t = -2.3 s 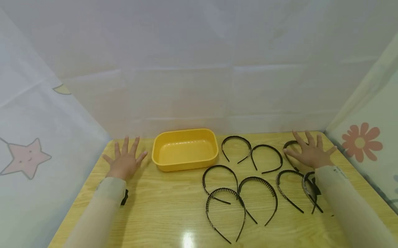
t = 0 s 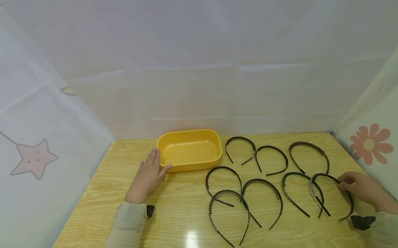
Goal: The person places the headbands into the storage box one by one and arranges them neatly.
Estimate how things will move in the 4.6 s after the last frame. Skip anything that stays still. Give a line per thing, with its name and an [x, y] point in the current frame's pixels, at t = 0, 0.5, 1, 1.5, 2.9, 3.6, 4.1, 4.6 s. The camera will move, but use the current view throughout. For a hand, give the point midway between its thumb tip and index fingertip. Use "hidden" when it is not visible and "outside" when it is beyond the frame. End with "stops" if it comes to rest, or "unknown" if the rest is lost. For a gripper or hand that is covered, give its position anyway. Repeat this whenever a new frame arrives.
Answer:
black toothed headband: hidden [322, 185] [308, 178] [289, 170] [250, 152] [228, 143] [212, 141] [196, 142]

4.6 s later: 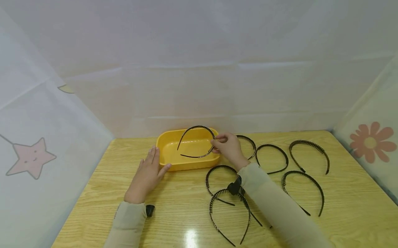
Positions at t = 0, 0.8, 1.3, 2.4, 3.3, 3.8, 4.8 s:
black toothed headband: [197, 141] [183, 147] [182, 149] stops
right hand: [208, 140] [192, 143] [189, 146] [201, 142] [265, 132] [291, 136] [321, 151]

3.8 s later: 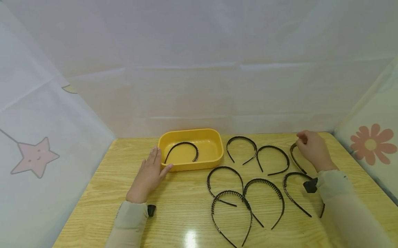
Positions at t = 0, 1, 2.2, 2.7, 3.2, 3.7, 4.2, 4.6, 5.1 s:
dark brown toothed headband: [308, 158] [310, 157] hidden [306, 154] [306, 154] [304, 150] [295, 144] [284, 138] [270, 137]
right hand: [292, 137] [322, 152] unknown

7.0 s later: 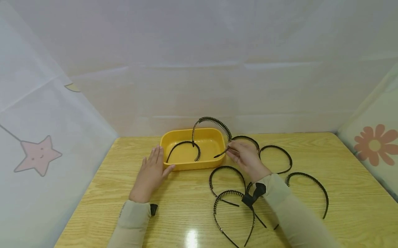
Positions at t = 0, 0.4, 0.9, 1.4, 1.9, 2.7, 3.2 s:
dark brown toothed headband: [212, 136] [204, 138] [203, 145] [203, 147] [199, 145] [199, 148] [202, 147]
right hand: [224, 143] [215, 147] [212, 149] [209, 146] [205, 145] [206, 145] [214, 147]

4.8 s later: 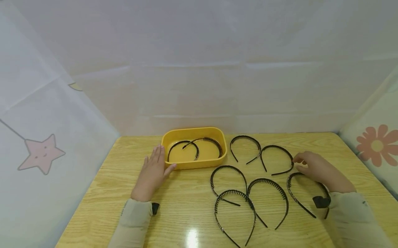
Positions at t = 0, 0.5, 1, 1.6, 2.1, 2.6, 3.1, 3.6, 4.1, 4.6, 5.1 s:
black toothed headband: [308, 194] [308, 194] [308, 193] [308, 192] [305, 188] [290, 177] [274, 168] [259, 161] [247, 154] [235, 148] [217, 144]
right hand: [289, 165] [296, 172] [299, 174] [300, 173] [300, 169] [293, 162] [282, 158] [271, 154] [260, 149] [247, 145] [231, 142]

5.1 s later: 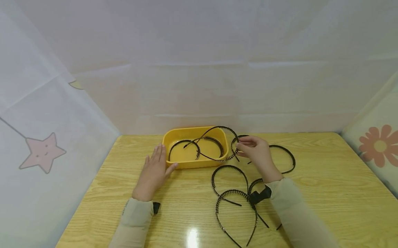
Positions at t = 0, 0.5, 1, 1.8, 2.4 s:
black toothed headband: [218, 143] [208, 143] [199, 143] [199, 146] [200, 147]
right hand: [232, 141] [219, 142] [210, 142] [207, 143] [206, 144]

